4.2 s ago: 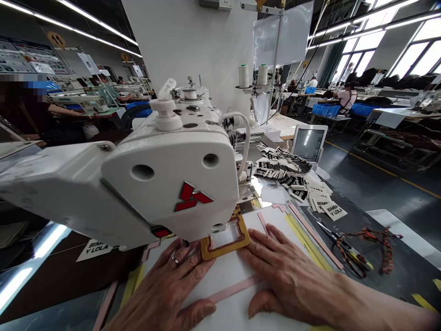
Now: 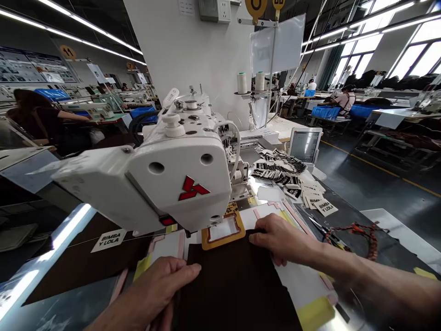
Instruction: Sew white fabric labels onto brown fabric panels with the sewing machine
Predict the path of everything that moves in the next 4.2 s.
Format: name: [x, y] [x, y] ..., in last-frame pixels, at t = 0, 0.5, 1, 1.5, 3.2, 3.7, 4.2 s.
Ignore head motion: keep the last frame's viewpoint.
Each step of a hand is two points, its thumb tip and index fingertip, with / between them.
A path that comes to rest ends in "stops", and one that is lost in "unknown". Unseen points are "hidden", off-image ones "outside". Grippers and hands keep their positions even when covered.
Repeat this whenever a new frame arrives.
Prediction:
brown fabric panel: [233, 290] [235, 263] [226, 266] [220, 253] [226, 235] stops
left hand: [202, 260]/[189, 288] [203, 231]/[185, 256] [196, 236]/[186, 252] [184, 269]/[187, 250] unknown
right hand: [255, 240]/[261, 244] [248, 211]/[255, 217] [251, 214]/[257, 220] [255, 248]/[247, 235] [269, 280]/[258, 255] [269, 285]/[259, 252] [271, 283]/[260, 259]

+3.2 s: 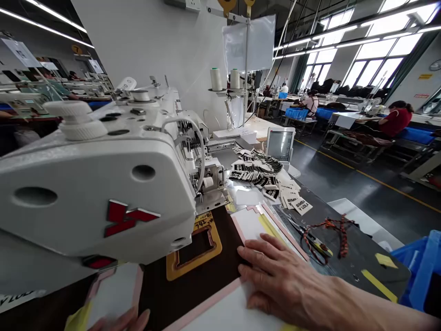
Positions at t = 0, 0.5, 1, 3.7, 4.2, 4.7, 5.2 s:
white BIMBA Y LOLA label: [302, 206] [302, 206] [302, 206] hidden [294, 198] [245, 271] [200, 310]
right hand: [250, 304]/[237, 273] [250, 311]/[239, 270] [252, 307]/[239, 279] [266, 178]/[268, 172] [298, 200]/[301, 196] [246, 276]/[240, 252] outside/[209, 296]

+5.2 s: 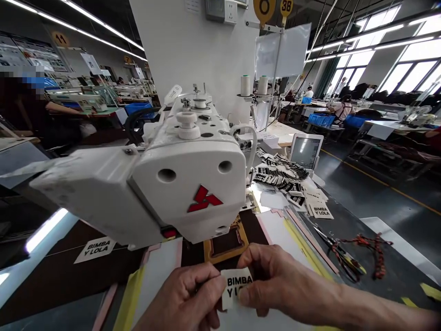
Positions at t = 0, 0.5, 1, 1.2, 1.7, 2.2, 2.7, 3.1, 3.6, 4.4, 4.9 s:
white BIMBA Y LOLA label: [237, 288] [232, 255] [225, 242] [225, 242] [224, 242] [222, 244] [227, 242] [220, 243] stops
left hand: [230, 272]/[220, 312] [215, 258]/[200, 291] [210, 279]/[218, 251] [211, 274]/[220, 249] [211, 270]/[220, 250] [205, 276]/[215, 251] [198, 276]/[211, 262] [212, 273]/[222, 249] [211, 273]/[224, 252] [200, 285]/[208, 253] [199, 281]/[209, 252]
right hand: [237, 305]/[242, 279] [234, 248]/[240, 252] [232, 232]/[228, 236] [230, 231]/[226, 235] [236, 255]/[236, 257] [229, 267]/[227, 256] [235, 263]/[233, 254] [229, 258]/[227, 256] [229, 270]/[226, 255] [229, 277]/[224, 252] [230, 276]/[223, 253]

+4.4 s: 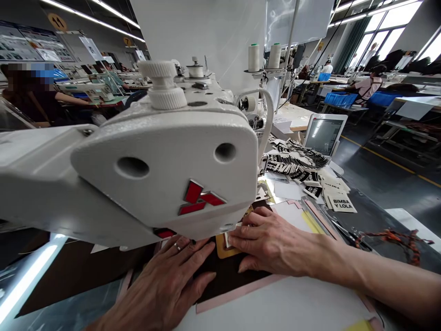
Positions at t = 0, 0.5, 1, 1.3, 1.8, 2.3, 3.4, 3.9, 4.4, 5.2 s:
white BIMBA Y LOLA label: [228, 239] [228, 239] [223, 239] [221, 238] [217, 238] stops
brown fabric panel with white label: [90, 265] [90, 265] [90, 265] [90, 265] [90, 265] [90, 265] hidden hidden outside outside
thread snips with red cord: [348, 234] [348, 234] [348, 234] [348, 234] [348, 234] [348, 234] [374, 242] [367, 241] outside [112, 295]
left hand: [207, 276]/[214, 245] [206, 273]/[215, 244] [206, 251]/[212, 237] [206, 254]/[212, 232] [202, 257]/[209, 235] [176, 285]/[185, 255] unknown
right hand: [236, 274]/[231, 245] [238, 272]/[230, 246] [235, 248]/[232, 235] [235, 249]/[229, 234] [238, 248]/[232, 235] [258, 290]/[244, 277] [352, 247]/[350, 249] [352, 237]/[352, 240] outside [149, 276]/[152, 270]

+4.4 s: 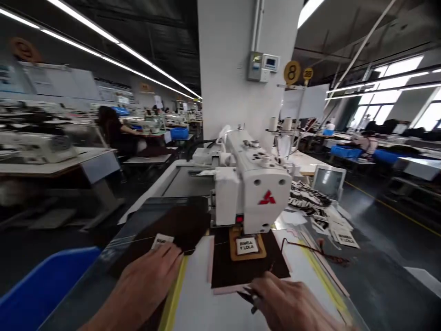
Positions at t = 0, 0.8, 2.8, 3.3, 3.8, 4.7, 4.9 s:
brown fabric panel with white label: [162, 241] [133, 233] hidden hidden hidden hidden hidden
thread snips with red cord: [251, 297] [196, 255] [320, 290] [329, 281] [320, 264] [329, 262] [329, 262]
left hand: [176, 258]/[176, 259] [157, 244]/[157, 258] unknown
right hand: [259, 293]/[250, 295] [203, 260]/[204, 256] [315, 296]/[308, 289] [320, 286]/[314, 282] [322, 272]/[319, 271] [276, 273]/[270, 272] [270, 268]/[265, 266]

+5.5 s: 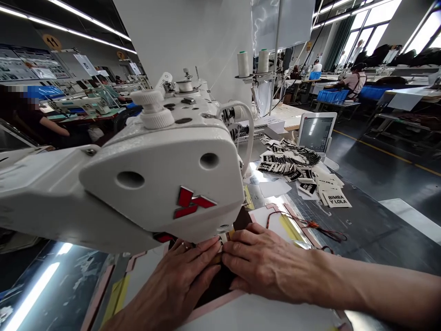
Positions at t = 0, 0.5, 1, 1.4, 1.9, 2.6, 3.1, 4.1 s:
left hand: [212, 268]/[223, 245] [212, 267]/[226, 239] [214, 267]/[224, 242] [214, 262]/[226, 239] [214, 265]/[225, 242] [215, 268]/[227, 244] [217, 267]/[228, 245] [210, 255]/[222, 230]
right hand: [229, 285]/[228, 270] [228, 285]/[225, 267] [227, 283]/[228, 269] [226, 283]/[228, 267] [228, 281]/[227, 269] [275, 272]/[266, 266] [272, 267]/[265, 267] [272, 260]/[266, 257]

